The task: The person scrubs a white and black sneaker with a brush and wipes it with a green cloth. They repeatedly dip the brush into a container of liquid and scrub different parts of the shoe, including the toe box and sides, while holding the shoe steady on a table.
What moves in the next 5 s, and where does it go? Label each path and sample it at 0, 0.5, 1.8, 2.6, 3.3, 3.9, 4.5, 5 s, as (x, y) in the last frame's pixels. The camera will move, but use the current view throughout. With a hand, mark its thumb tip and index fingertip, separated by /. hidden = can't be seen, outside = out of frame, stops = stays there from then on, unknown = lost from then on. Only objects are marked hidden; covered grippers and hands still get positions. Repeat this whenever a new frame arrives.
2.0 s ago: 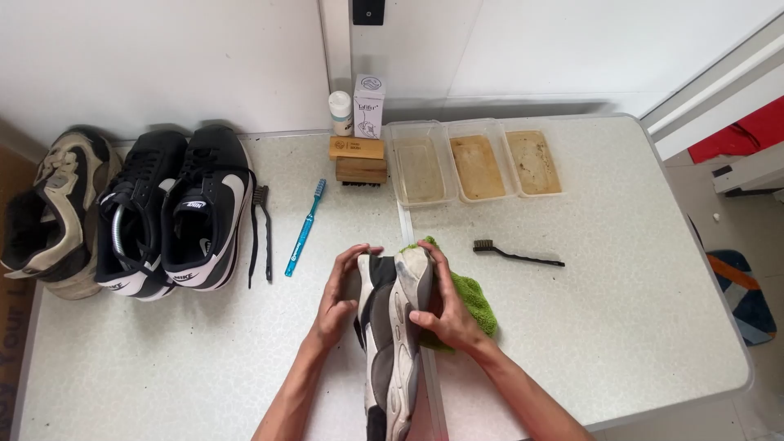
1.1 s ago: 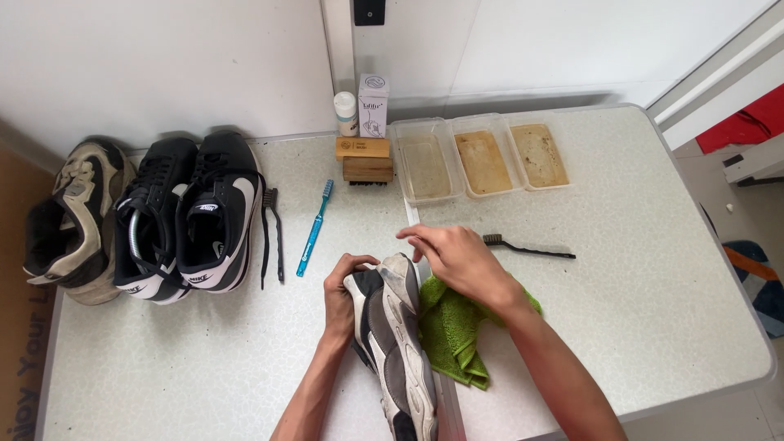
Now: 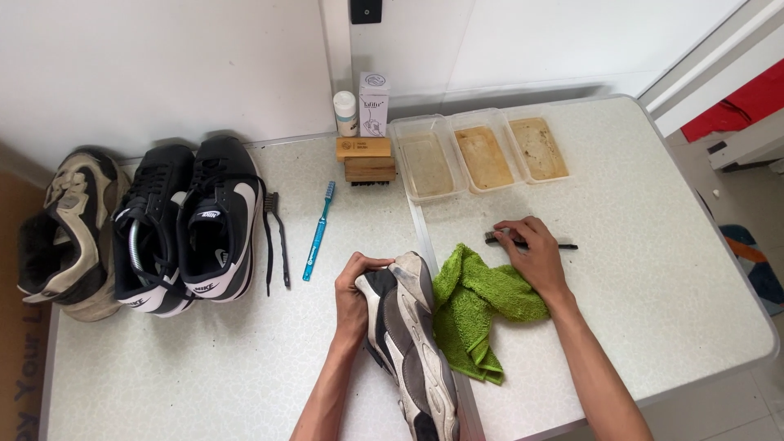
white, grey and black sneaker: (407, 345) (407, 341) (399, 332) (403, 330) (401, 325) (400, 326) (405, 330) (406, 340)
dark wooden brush with black bristles: (370, 170) (370, 170) (430, 143) (381, 184) (361, 196) stops
light wooden brush with blue bristles: (364, 147) (364, 147) (364, 147) (364, 147) (358, 148) (382, 147) (434, 162) (448, 280)
right hand: (496, 235)/(496, 226) (497, 235)/(494, 231) (414, 157)/(432, 117) (370, 202)/(371, 168) (370, 159)/(359, 136) (380, 169)/(379, 127) (432, 174)/(430, 144) (444, 295)/(419, 254)

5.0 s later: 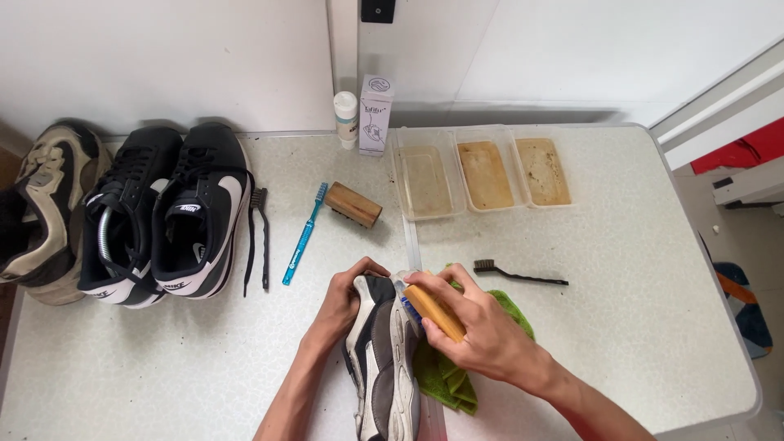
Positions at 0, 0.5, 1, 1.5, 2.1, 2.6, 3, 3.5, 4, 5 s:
white, grey and black sneaker: (382, 358) (378, 355) (382, 354) (370, 350) (369, 352) (371, 354) (361, 360) (364, 354) stops
light wooden brush with blue bristles: (431, 311) (453, 278) (470, 296) (417, 315) (412, 320) (446, 288) (463, 280) (459, 328) (456, 299) (453, 268)
left hand: (378, 284)/(389, 276) (380, 282)/(385, 273) (353, 287)/(380, 278) (357, 284)/(384, 280) (372, 280)/(381, 280) (350, 264)/(356, 262) (425, 295)/(426, 252) (412, 323)/(397, 262) (415, 332)/(423, 292) (412, 329)/(415, 296)
right hand: (425, 324)/(405, 277) (464, 268)/(454, 236) (480, 313)/(470, 266) (403, 338)/(394, 319) (401, 348)/(392, 332) (441, 299)/(434, 266) (456, 301)/(448, 257) (447, 344)/(447, 313) (446, 314)/(440, 284) (442, 277)/(443, 255)

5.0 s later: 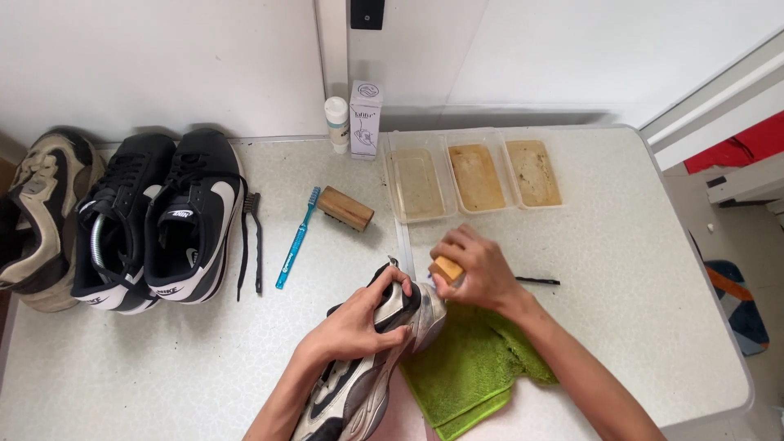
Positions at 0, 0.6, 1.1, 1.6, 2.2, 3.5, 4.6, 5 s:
white, grey and black sneaker: (363, 358) (361, 356) (355, 355) (355, 354) (354, 352) (351, 358) (350, 356) (346, 362)
light wooden brush with blue bristles: (446, 271) (412, 184) (452, 310) (450, 307) (442, 282) (441, 290) (445, 296) (436, 315)
right hand: (435, 280)/(436, 258) (415, 196)/(404, 164) (435, 327)/(420, 278) (431, 322)/(425, 288) (442, 333)/(422, 291) (428, 305)/(426, 283) (428, 317)/(425, 286) (415, 349)/(419, 312)

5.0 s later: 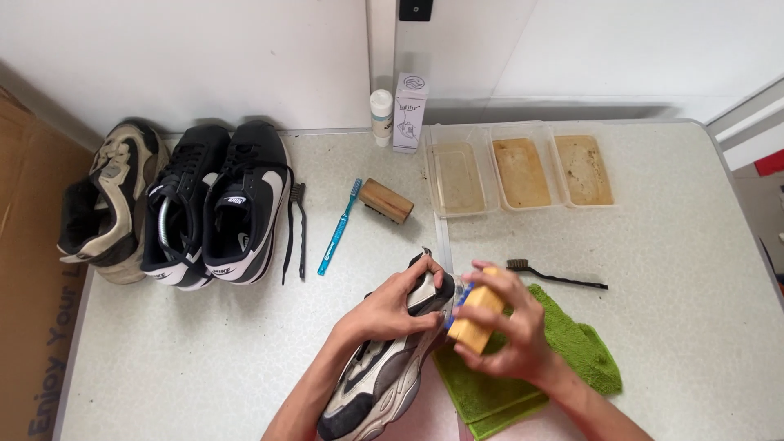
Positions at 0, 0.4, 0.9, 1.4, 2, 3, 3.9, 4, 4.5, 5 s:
light wooden brush with blue bristles: (475, 312) (473, 325) (488, 292) (468, 329) (484, 301) (485, 284) (486, 306) (482, 305) (444, 349) (477, 291)
left hand: (435, 316)/(435, 291) (442, 320)/(441, 285) (441, 319)/(440, 286) (432, 314)/(434, 288) (433, 315)/(434, 288) (441, 317)/(441, 284) (441, 312)/(440, 294) (441, 310)/(440, 292) (440, 301)/(436, 290) (443, 289)/(436, 287)
right hand: (453, 344)/(459, 308) (447, 359)/(443, 332) (477, 308)/(471, 281) (439, 354)/(440, 335) (464, 315)/(464, 292) (471, 295)/(469, 270) (463, 325)/(471, 293) (456, 318)/(469, 282) (417, 392)/(422, 343) (454, 303)/(464, 271)

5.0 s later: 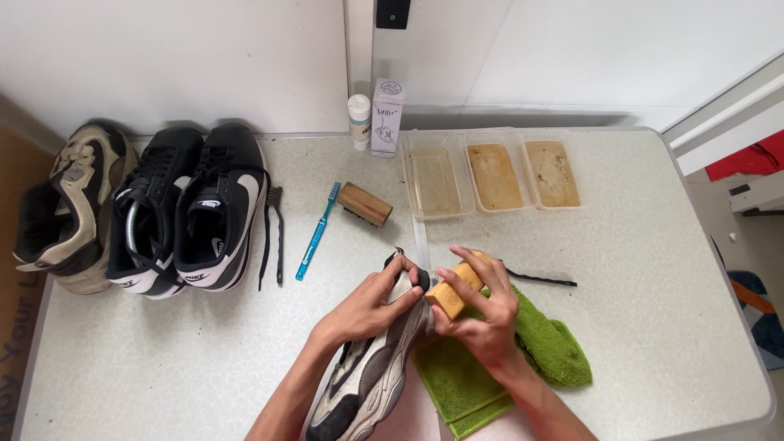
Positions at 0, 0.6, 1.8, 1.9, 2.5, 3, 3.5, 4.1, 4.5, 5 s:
light wooden brush with blue bristles: (454, 289) (444, 311) (459, 274) (449, 298) (469, 243) (432, 179) (446, 173) (435, 340) (436, 312) (420, 312)
right hand: (433, 302)/(442, 270) (423, 356)/(423, 302) (443, 286)/(444, 255) (423, 319)/(423, 289) (452, 255)/(461, 220) (423, 194)/(423, 167) (437, 184)/(441, 157) (408, 361)/(405, 333) (414, 330)/(418, 303) (396, 332)/(401, 304)

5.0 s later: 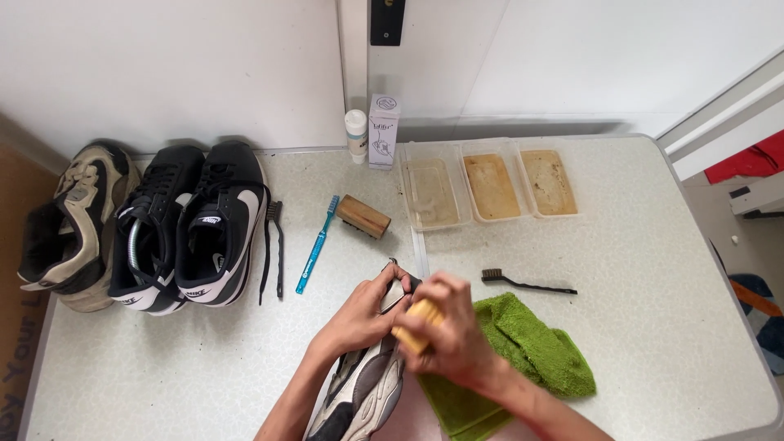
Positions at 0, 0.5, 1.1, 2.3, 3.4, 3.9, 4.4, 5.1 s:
light wooden brush with blue bristles: (418, 323) (422, 348) (431, 318) (419, 367) (429, 332) (449, 332) (457, 279) (451, 274)
right hand: (394, 344)/(398, 316) (403, 360)/(402, 343) (408, 331)/(413, 308) (396, 403)/(405, 357) (403, 357)/(412, 327) (428, 356)/(427, 342) (448, 288)/(447, 270) (444, 276)/(442, 263)

